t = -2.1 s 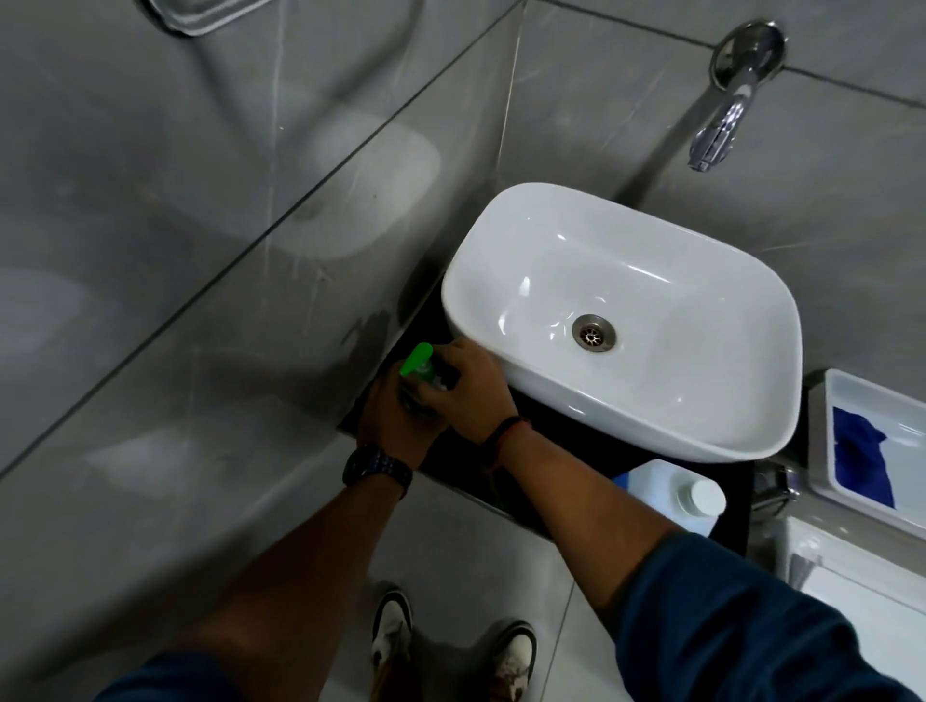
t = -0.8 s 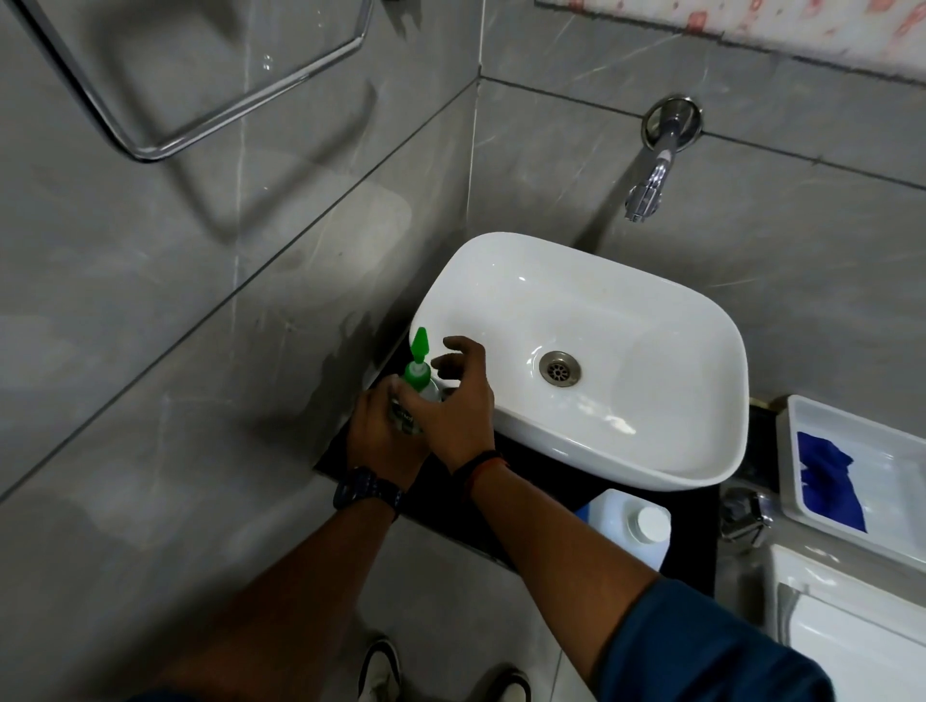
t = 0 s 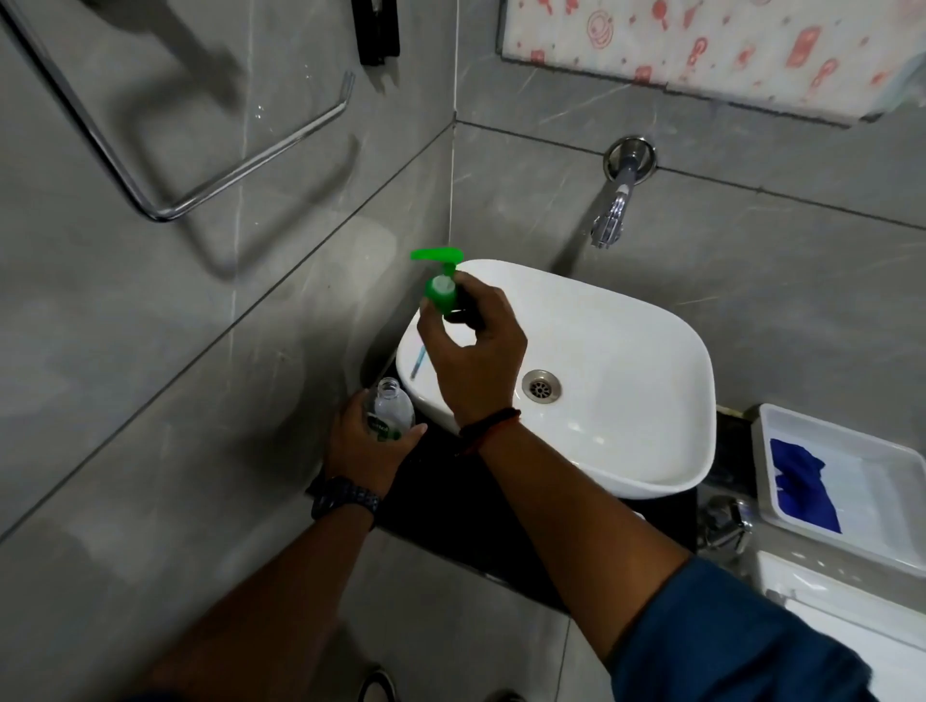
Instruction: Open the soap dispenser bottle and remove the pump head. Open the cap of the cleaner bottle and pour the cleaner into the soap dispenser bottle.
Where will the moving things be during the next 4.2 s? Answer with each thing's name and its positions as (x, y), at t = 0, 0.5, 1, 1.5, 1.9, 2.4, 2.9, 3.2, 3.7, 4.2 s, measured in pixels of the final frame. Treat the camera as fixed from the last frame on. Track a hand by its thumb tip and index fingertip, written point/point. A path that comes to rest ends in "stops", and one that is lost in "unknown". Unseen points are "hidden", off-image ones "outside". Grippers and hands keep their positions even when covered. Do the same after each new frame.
clear soap dispenser bottle: (388, 411) (372, 429) (376, 457) (372, 459) (382, 467) (396, 480) stops
green pump head: (441, 291) (440, 427) (449, 489) (443, 498) (458, 502) stops
white bottle cap: (625, 528) (625, 528) (625, 528) (625, 528) (625, 528) (625, 528) (625, 528) (622, 525) (609, 501) (541, 538)
left hand: (428, 430)/(384, 396) (409, 441)/(359, 415) (411, 466)/(361, 433) (411, 471)/(347, 416) (471, 452)/(421, 392) (649, 561)/(639, 496) (644, 563)/(618, 484) (643, 570)/(624, 507) (611, 519)/(589, 489) (542, 551)/(530, 534)
right hand: (427, 304)/(448, 279) (438, 445)/(445, 425) (454, 501)/(452, 487) (449, 492)/(452, 454) (538, 443)/(544, 422) (614, 593)/(635, 517) (589, 574)/(618, 502) (592, 578)/(617, 508) (593, 580)/(618, 513) (594, 581)/(621, 518)

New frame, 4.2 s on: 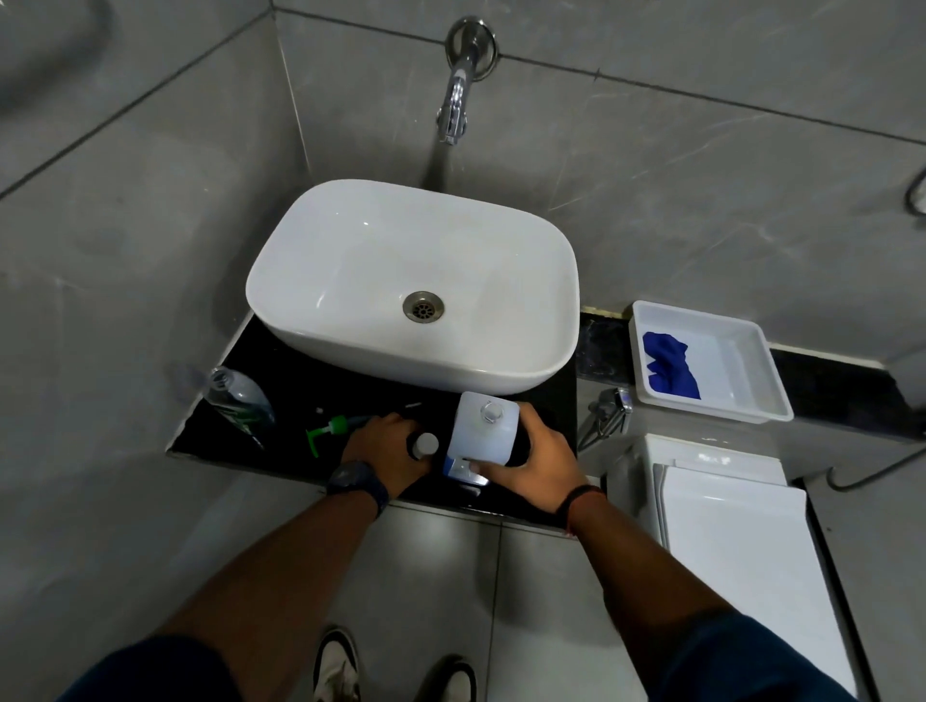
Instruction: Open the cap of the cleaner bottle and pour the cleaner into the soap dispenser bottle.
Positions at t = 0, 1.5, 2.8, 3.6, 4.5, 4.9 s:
clear soap dispenser bottle: (242, 404) (215, 365) (431, 238) (447, 237) (447, 228) (443, 216)
blue cleaner bottle: (480, 437) (481, 409) (645, 227) (662, 225) (670, 205) (677, 197)
left hand: (429, 457)/(417, 444) (272, 375)/(197, 349) (491, 286)/(395, 194) (505, 286)/(412, 191) (504, 274)/(411, 181) (499, 266)/(416, 165)
right hand: (470, 468)/(493, 407) (462, 426)/(496, 382) (570, 230)/(603, 138) (576, 233)/(585, 142) (582, 211)/(576, 109) (587, 201)/(585, 106)

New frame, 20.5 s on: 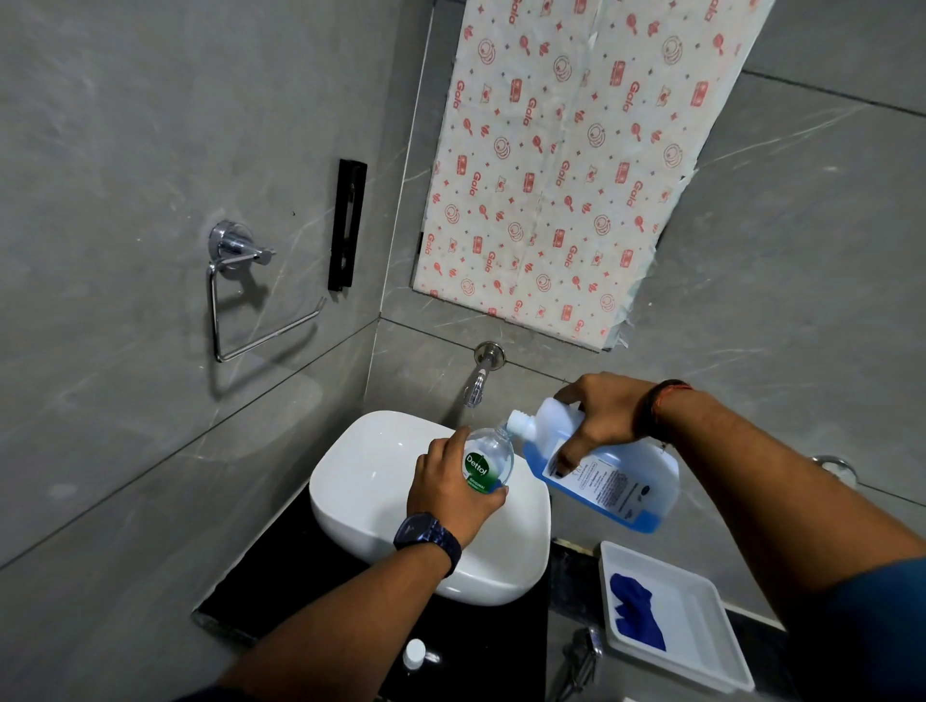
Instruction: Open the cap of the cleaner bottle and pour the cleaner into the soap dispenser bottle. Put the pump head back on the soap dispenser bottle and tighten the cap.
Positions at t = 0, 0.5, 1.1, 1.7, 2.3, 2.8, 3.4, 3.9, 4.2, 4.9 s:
clear soap dispenser bottle: (486, 462) (484, 460) (486, 460) (488, 460) (489, 458) (487, 459) (437, 461) (281, 557) (273, 569) (275, 578)
blue cleaner bottle: (600, 468) (599, 467) (601, 467) (603, 465) (604, 464) (602, 464) (524, 478) (457, 624) (467, 625) (470, 625)
left hand: (508, 493)/(470, 432) (508, 491)/(468, 432) (509, 491)/(471, 432) (512, 488)/(473, 430) (511, 486)/(473, 429) (510, 488)/(472, 429) (458, 491)/(416, 438) (310, 581)/(273, 543) (304, 594)/(272, 560) (308, 597)/(273, 557)
right hand: (552, 467)/(548, 417) (549, 467)/(547, 415) (553, 467)/(551, 420) (555, 466)/(551, 420) (556, 464)/(553, 418) (553, 464)/(550, 419) (510, 491)/(528, 448) (452, 650)/(468, 592) (461, 655)/(479, 596) (364, 686)/(376, 689)

